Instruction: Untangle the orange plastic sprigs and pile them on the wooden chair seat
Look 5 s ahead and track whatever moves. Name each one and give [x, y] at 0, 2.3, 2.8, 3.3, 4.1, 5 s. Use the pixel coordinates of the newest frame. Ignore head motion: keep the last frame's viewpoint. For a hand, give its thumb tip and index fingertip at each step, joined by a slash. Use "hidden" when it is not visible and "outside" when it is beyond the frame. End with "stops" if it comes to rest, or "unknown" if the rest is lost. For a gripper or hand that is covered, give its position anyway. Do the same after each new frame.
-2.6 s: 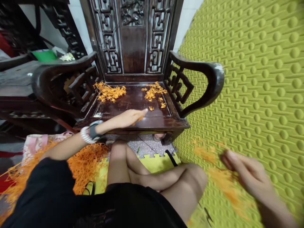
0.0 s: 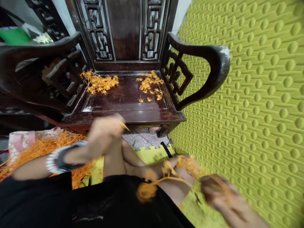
orange plastic sprig: [173, 175] hidden [214, 149] [197, 138] [188, 148] hidden
left hand: [122, 124]/[108, 140] [134, 129]/[116, 140] unknown

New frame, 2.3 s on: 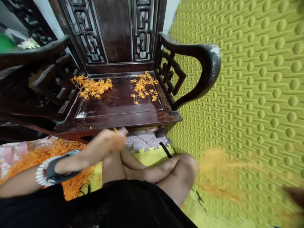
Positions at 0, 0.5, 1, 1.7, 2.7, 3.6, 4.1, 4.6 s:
orange plastic sprig: hidden [210, 150] [192, 141] [183, 151] hidden [166, 151] [155, 158] [139, 203]

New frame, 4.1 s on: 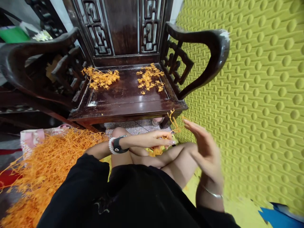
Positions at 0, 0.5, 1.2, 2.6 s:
orange plastic sprig: [166, 136] [153, 170] [204, 159] [164, 103]
right hand: [195, 150]/[191, 131] [162, 165]/[173, 174] [207, 164]/[222, 183] [165, 109]/[167, 121]

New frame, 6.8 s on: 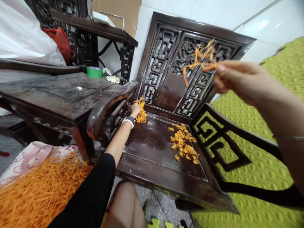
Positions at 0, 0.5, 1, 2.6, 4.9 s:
large orange plastic sprig: [141, 114] [143, 114] [145, 114] [164, 131] [190, 157]
small orange plastic sprig: [140, 104] [141, 102] [144, 100] [170, 74] hidden
bare orange plastic stem: [200, 60] [141, 199] hidden hidden hidden
right hand: [217, 67]/[203, 72] [153, 189]/[151, 195] unknown

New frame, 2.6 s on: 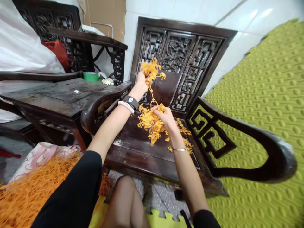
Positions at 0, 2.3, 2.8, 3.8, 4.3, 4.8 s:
large orange plastic sprig: [153, 122] [179, 145] [232, 163] [197, 201] [179, 220] [169, 212]
small orange plastic sprig: [152, 70] hidden [132, 120] stops
right hand: [152, 109]/[153, 109] [188, 143]/[188, 154] [222, 163]/[223, 174] [199, 215]/[192, 227] outside outside

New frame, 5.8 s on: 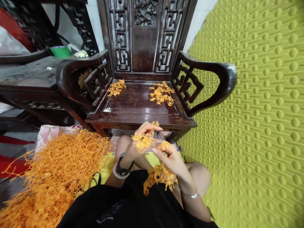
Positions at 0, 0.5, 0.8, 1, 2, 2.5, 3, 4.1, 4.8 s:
large orange plastic sprig: [157, 161] [152, 169] [161, 168] [168, 157] [176, 204] [190, 187] [239, 190] hidden [217, 169]
orange plastic floret: hidden hidden hidden hidden hidden [174, 162] [146, 112] hidden hidden
left hand: [161, 141]/[158, 133] [121, 128]/[135, 151] [146, 111]/[147, 133] [163, 98]/[166, 119] [151, 181]/[142, 188] [188, 177]/[167, 158] [153, 112]/[149, 116] unknown
right hand: [152, 146]/[162, 157] [151, 164]/[157, 175] [163, 163]/[168, 178] [173, 147]/[174, 164] unknown

